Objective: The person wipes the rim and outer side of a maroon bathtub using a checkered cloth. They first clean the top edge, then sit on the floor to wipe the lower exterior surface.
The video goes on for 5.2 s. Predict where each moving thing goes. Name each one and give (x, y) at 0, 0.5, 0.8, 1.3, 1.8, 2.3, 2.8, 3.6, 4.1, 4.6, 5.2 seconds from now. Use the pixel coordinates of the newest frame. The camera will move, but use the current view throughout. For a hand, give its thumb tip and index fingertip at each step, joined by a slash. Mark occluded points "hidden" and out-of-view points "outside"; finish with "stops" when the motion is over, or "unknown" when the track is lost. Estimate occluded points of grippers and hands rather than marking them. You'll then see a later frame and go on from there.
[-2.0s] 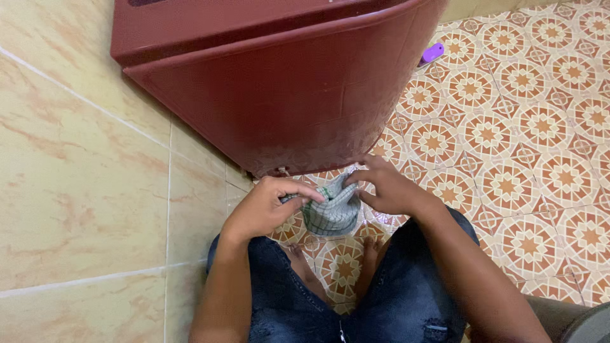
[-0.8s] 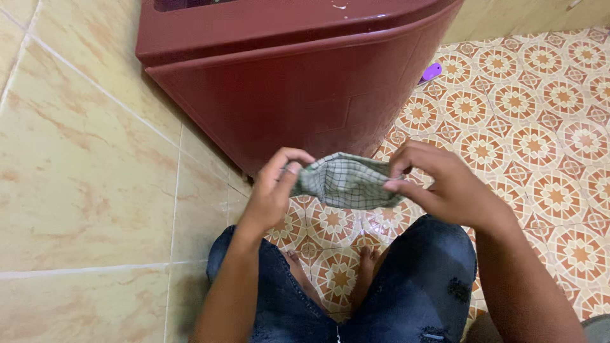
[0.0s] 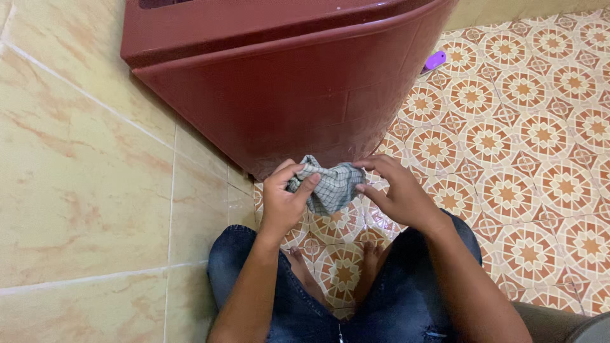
green and white checkered cloth: (330, 186) (328, 185) (334, 193) (342, 181) (339, 166) (340, 162) (338, 192) (341, 204) (334, 195) (328, 188) (327, 187)
left hand: (320, 176)/(318, 173) (311, 171)/(305, 169) (335, 189)/(334, 180) (312, 189)/(306, 158) (294, 159)/(290, 160) (297, 159)/(290, 156) (295, 163)/(287, 162) (337, 202)/(333, 191) (330, 190)/(324, 179) (326, 183)/(318, 175) (331, 189)/(323, 178)
right hand: (357, 189)/(357, 167) (369, 182)/(371, 178) (345, 194)/(344, 170) (393, 158)/(393, 154) (399, 142)/(402, 138) (401, 138)/(402, 135) (396, 177)/(393, 188) (346, 195)/(346, 187) (362, 186)/(360, 180) (353, 202)/(347, 189) (342, 200)/(341, 177)

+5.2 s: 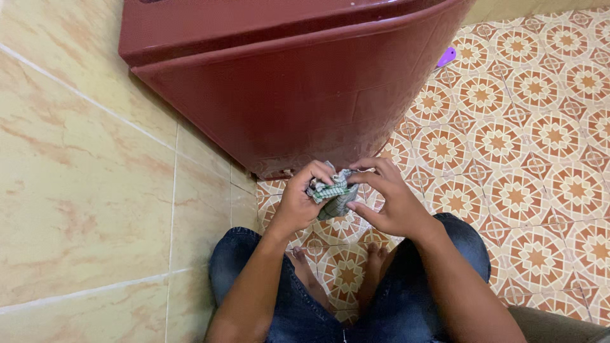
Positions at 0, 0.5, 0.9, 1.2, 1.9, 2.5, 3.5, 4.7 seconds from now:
green and white checkered cloth: (335, 192) (336, 195) (341, 192) (344, 196) (345, 179) (346, 179) (342, 166) (346, 178)
left hand: (338, 194)/(330, 183) (330, 190)/(324, 178) (332, 181)/(324, 173) (328, 174)/(321, 169) (327, 176)/(325, 151) (337, 176)/(319, 149) (343, 185)/(337, 160) (343, 186)/(330, 164)
right hand: (350, 207)/(349, 183) (354, 198)/(356, 185) (362, 192)/(369, 176) (355, 188)/(369, 167) (355, 178)/(373, 135) (357, 178)/(404, 128) (358, 185)/(356, 161) (361, 182)/(367, 157)

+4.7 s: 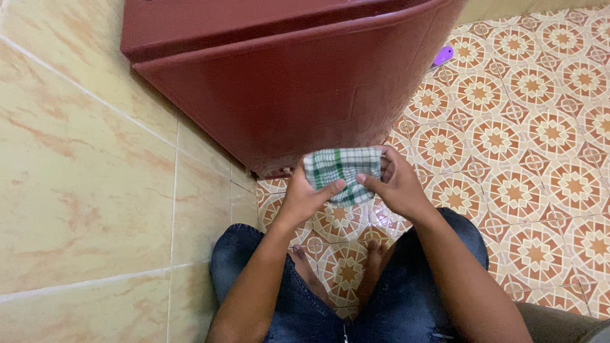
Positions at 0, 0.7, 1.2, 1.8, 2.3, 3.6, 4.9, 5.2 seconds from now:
green and white checkered cloth: (344, 173) (341, 168) (328, 167) (335, 97) (360, 52) outside (402, 33) (376, 44)
left hand: (342, 181)/(328, 159) (334, 176)/(328, 161) (323, 171)/(317, 153) (329, 110)/(323, 86) (344, 70)/(349, 46) (279, 59)/(261, 10) (303, 81)/(294, 53) (311, 74)/(296, 46)
right hand: (359, 177)/(364, 152) (358, 173)/(369, 146) (353, 171)/(376, 142) (337, 124)/(352, 81) (352, 75)/(375, 46) outside (384, 58)/(418, 19) (354, 61)/(363, 30)

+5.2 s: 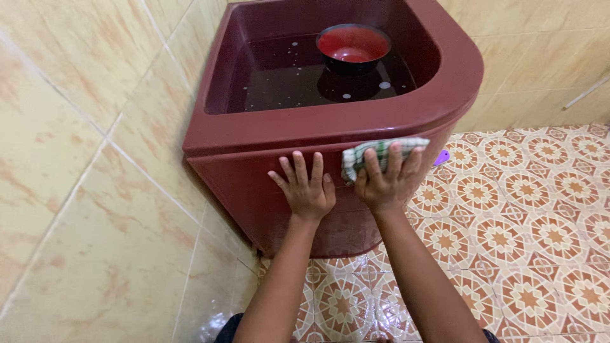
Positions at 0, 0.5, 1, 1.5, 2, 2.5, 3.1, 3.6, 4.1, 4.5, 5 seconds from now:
green and white checkered cloth: (381, 156) (389, 156) (384, 155) (425, 144) (411, 161) (387, 170) (379, 171) (362, 177) (375, 166) (355, 167) (403, 155)
left hand: (325, 173)/(315, 152) (329, 171)/(322, 150) (331, 170)/(330, 151) (332, 172)/(326, 151) (328, 176)/(322, 156) (325, 179)/(319, 159) (309, 183)/(302, 164) (303, 183)/(295, 164) (303, 183)/(296, 164) (312, 182)/(305, 164) (318, 180)/(312, 160)
right hand: (363, 166)/(371, 146) (373, 166)/(386, 150) (360, 176)/(377, 155) (408, 160)/(437, 140) (393, 175)/(418, 155) (366, 186)/(380, 167) (358, 184)/(373, 167) (342, 191)/(350, 171) (369, 180)/(356, 168) (330, 187)/(341, 175) (372, 171)/(398, 153)

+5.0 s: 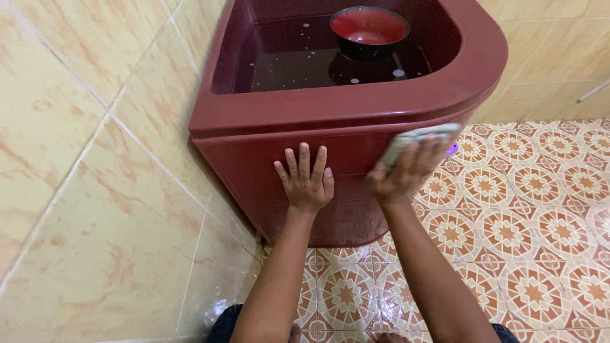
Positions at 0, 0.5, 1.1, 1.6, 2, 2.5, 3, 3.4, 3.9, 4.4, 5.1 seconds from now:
green and white checkered cloth: (417, 143) (425, 146) (403, 154) (365, 160) (418, 140) (401, 148) (370, 158) (381, 148) (392, 147) (366, 152) (352, 151)
left hand: (326, 169)/(321, 147) (327, 168)/(324, 147) (328, 169)/(324, 147) (325, 168)/(322, 149) (323, 169)/(319, 148) (323, 169)/(319, 148) (321, 171)/(316, 150) (319, 172)/(314, 151) (317, 173)/(312, 153) (315, 172)/(311, 153) (309, 173)/(307, 151)
right hand: (384, 159)/(413, 141) (400, 161)/(426, 145) (375, 165)/(395, 154) (347, 173)/(351, 161) (385, 154)/(413, 141) (373, 159)/(389, 145) (353, 175)/(357, 160) (351, 163)/(370, 148) (358, 160)/(382, 145) (343, 168)/(349, 147) (330, 172)/(342, 144)

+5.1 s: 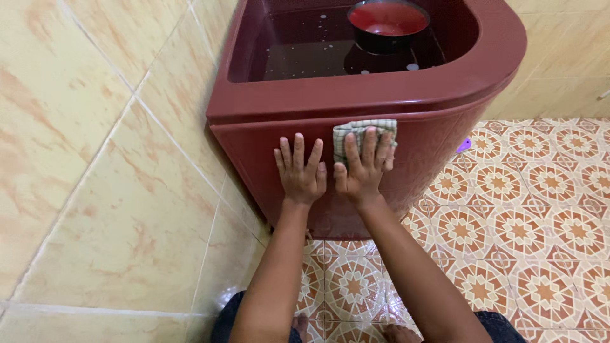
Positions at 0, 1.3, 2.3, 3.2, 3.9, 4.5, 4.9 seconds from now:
green and white checkered cloth: (364, 140) (322, 151) (308, 142) (302, 145) (285, 137) (291, 141) (288, 136)
left hand: (321, 162)/(319, 140) (338, 161)/(325, 145) (332, 158)/(328, 132) (320, 157)/(319, 133) (305, 152)/(295, 128) (307, 152)/(308, 129) (317, 154)/(306, 128)
right hand: (342, 161)/(354, 133) (366, 163)/(375, 138) (359, 153)/(368, 130) stops

